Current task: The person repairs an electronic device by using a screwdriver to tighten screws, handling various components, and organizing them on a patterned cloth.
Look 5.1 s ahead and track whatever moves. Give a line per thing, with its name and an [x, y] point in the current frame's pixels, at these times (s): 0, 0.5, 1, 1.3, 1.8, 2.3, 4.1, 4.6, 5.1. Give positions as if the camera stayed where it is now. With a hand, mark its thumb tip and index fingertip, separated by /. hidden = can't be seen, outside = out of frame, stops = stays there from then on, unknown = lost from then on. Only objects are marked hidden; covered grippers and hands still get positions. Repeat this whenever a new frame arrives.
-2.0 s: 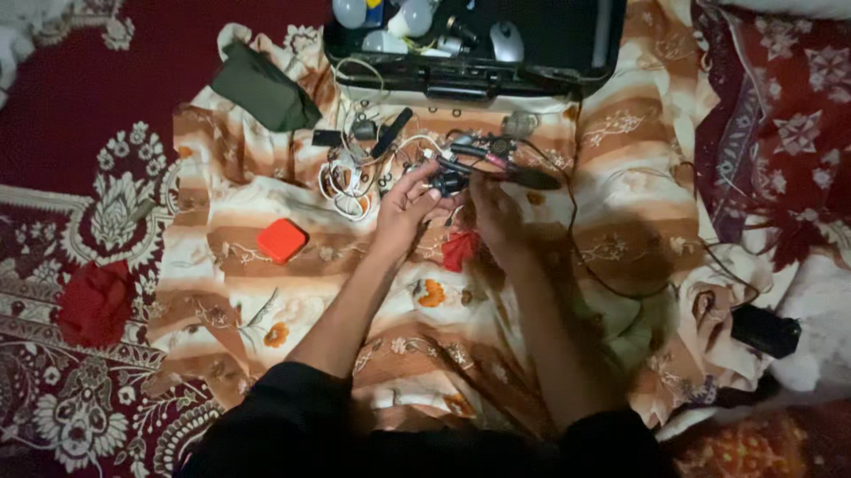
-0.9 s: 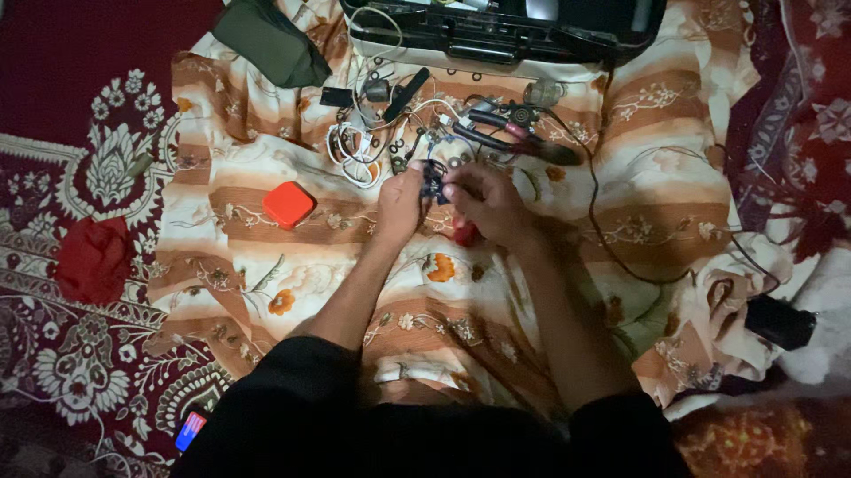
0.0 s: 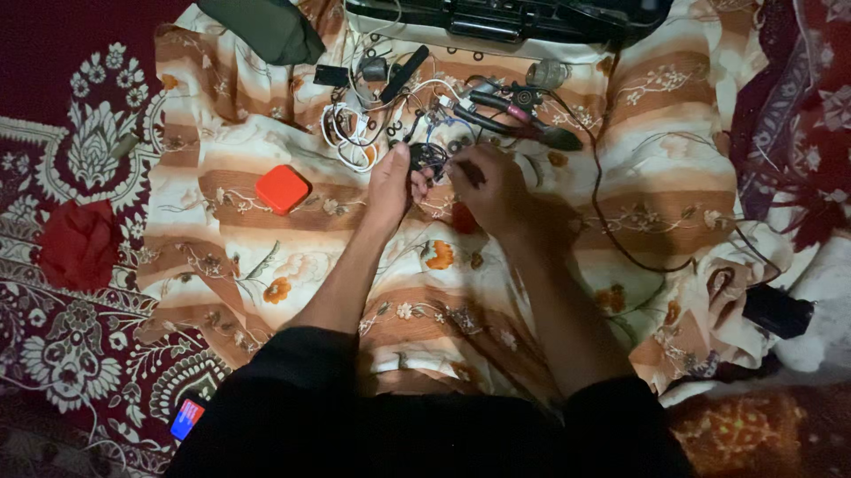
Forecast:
black plug with coiled wire: [425, 158] [422, 155] [425, 157] [420, 153] [426, 157] [429, 159] [416, 160] [421, 177] [411, 160]
left hand: [399, 145]/[422, 163] [389, 139]/[429, 161] [391, 142]/[425, 167] [384, 146]/[408, 155] [399, 149]/[421, 161] [411, 156]/[429, 169] [399, 157]/[405, 144] [413, 182]/[416, 167] [395, 150]/[409, 146]
right hand: [452, 170]/[456, 161] [447, 166]/[447, 173] [458, 157]/[455, 163] [445, 175]/[446, 184] [446, 172]/[454, 148] [452, 163]/[449, 161] outside unknown

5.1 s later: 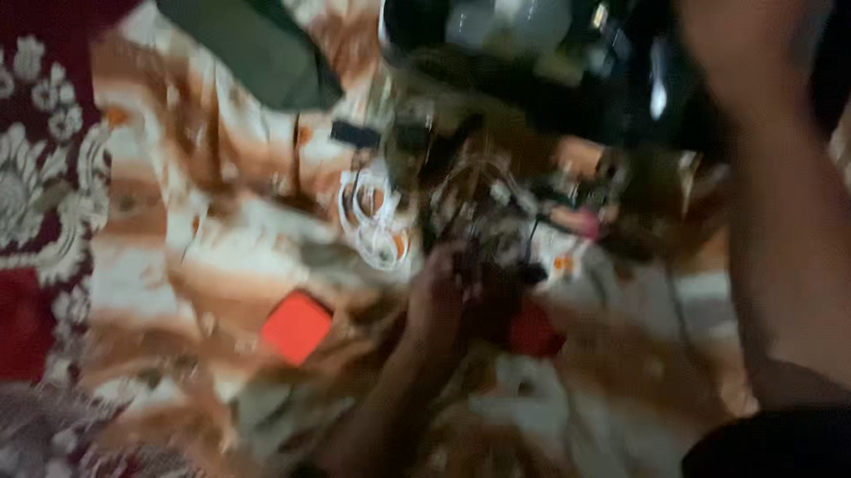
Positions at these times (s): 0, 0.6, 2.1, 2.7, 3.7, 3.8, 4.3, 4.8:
black plug with coiled wire: [467, 270] [423, 259] [441, 275] [446, 277] [444, 271] [443, 271] [452, 282] [451, 279]
green and yellow screwdriver: hidden [493, 343] [522, 347] [525, 346] [529, 363] [529, 365] [529, 353] [532, 362]
left hand: [448, 255]/[464, 248] [395, 261]/[431, 249] [413, 271]/[448, 255] [424, 266]/[446, 264] [423, 264]/[443, 253] [422, 261]/[443, 250] [431, 269]/[445, 282] [431, 270]/[461, 266]
right hand: outside [541, 384]/[535, 361] [573, 383]/[558, 374] [568, 389]/[570, 366] [566, 402]/[580, 386] [565, 403]/[579, 387] [571, 393]/[572, 373] [560, 400]/[582, 382]

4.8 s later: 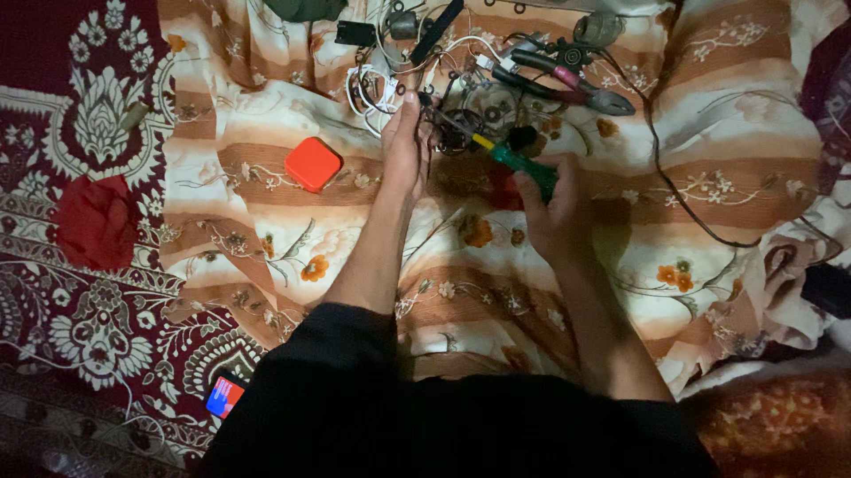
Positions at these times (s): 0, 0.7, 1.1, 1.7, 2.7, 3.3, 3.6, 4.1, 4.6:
black plug with coiled wire: [428, 109] [427, 105] [428, 106] [426, 104] [426, 105] [426, 104] [423, 104] [428, 106] [463, 135]
left hand: [408, 97]/[436, 100] [405, 94]/[428, 97] [410, 94]/[434, 106] [409, 91]/[437, 98] [409, 92]/[434, 106] [408, 93]/[435, 100] [403, 93]/[431, 102] [410, 95]/[426, 108] [452, 130]/[469, 133]
right hand: [518, 173]/[539, 163] [519, 175]/[531, 159] [513, 181]/[516, 161] [509, 181]/[512, 169] [504, 184]/[514, 159] [510, 182]/[529, 155] [509, 175]/[517, 159] [506, 180]/[512, 167] [475, 160]/[498, 143]

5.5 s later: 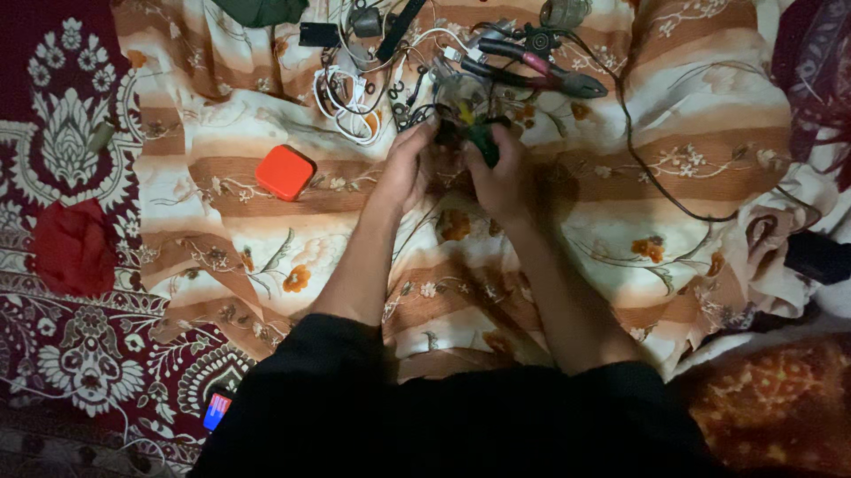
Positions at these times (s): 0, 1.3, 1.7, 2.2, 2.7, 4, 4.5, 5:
black plug with coiled wire: [447, 133] [457, 133] [460, 133] [460, 134] [460, 144] [375, 113] stops
green and yellow screwdriver: [471, 122] [488, 110] [495, 109] [493, 112] [510, 111] [438, 167] stops
left hand: [428, 124]/[447, 122] [447, 129]/[465, 121] [448, 130]/[461, 108] [444, 128]/[466, 118] [450, 137]/[466, 139] [356, 95]/[380, 105] stops
right hand: [467, 145]/[477, 138] [470, 143]/[478, 140] [481, 140]/[481, 135] [483, 136]/[486, 131] [501, 116]/[501, 125] [462, 179]/[461, 200] [457, 180]/[459, 175] [455, 179]/[459, 174]

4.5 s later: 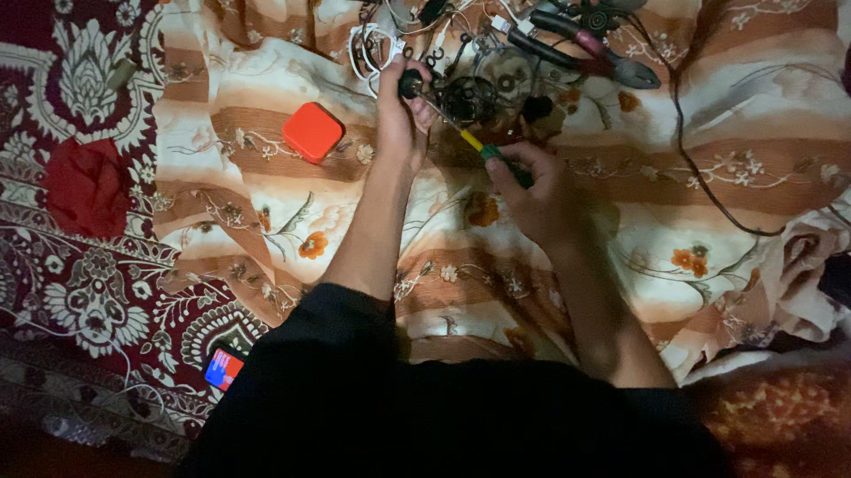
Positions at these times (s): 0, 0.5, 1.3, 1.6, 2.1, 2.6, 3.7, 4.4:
black plug with coiled wire: [414, 85] [414, 85] [417, 86] [423, 88] [424, 88] [425, 88] [431, 90] [432, 90]
green and yellow screwdriver: [475, 143] [477, 144] [479, 145] [483, 146] [483, 148] [481, 147] [481, 153] [492, 146]
left hand: [395, 57]/[419, 80] [396, 57]/[418, 81] [402, 58]/[424, 80] [406, 63]/[431, 87] [401, 63]/[432, 85] [402, 63]/[432, 88] [415, 66]/[438, 89] [411, 62]/[441, 84]

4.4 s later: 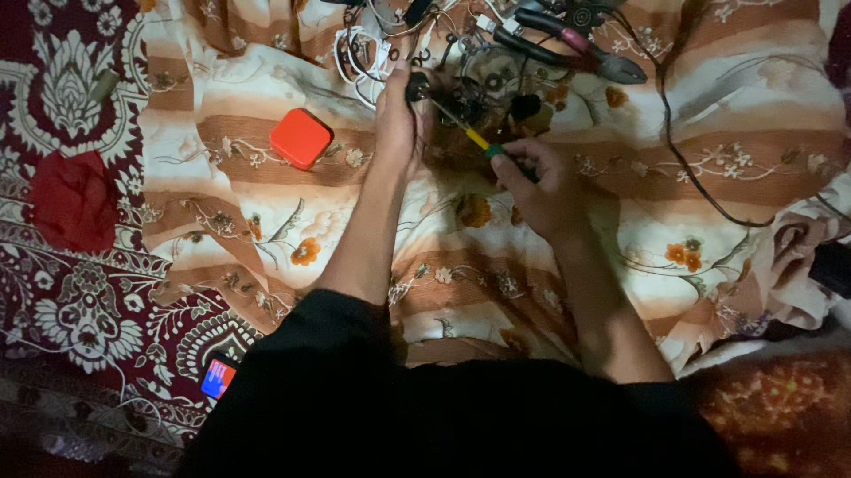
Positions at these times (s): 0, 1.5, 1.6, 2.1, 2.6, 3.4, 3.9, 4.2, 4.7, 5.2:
black plug with coiled wire: [419, 88] [412, 88] [413, 89] [420, 90] [420, 91] [427, 78] [429, 81] [430, 82] stops
green and yellow screwdriver: [481, 142] [473, 147] [473, 148] [475, 151] [471, 154] [488, 139] [492, 140] stops
left hand: [397, 59]/[428, 81] [390, 57]/[421, 82] [390, 56]/[424, 82] [398, 65]/[428, 84] [399, 64]/[428, 83] [418, 81]/[432, 65] [426, 86]/[437, 74] [432, 85]/[441, 80] [432, 85]/[441, 83] [429, 84]/[445, 74]
right hand: [496, 160]/[497, 157] [490, 165]/[491, 161] [489, 165]/[490, 164] [486, 171]/[494, 164] [479, 176]/[494, 159] [500, 164]/[509, 154] [503, 158]/[511, 152] [503, 155]/[513, 149] [505, 158]/[520, 142] [507, 159]/[520, 149]

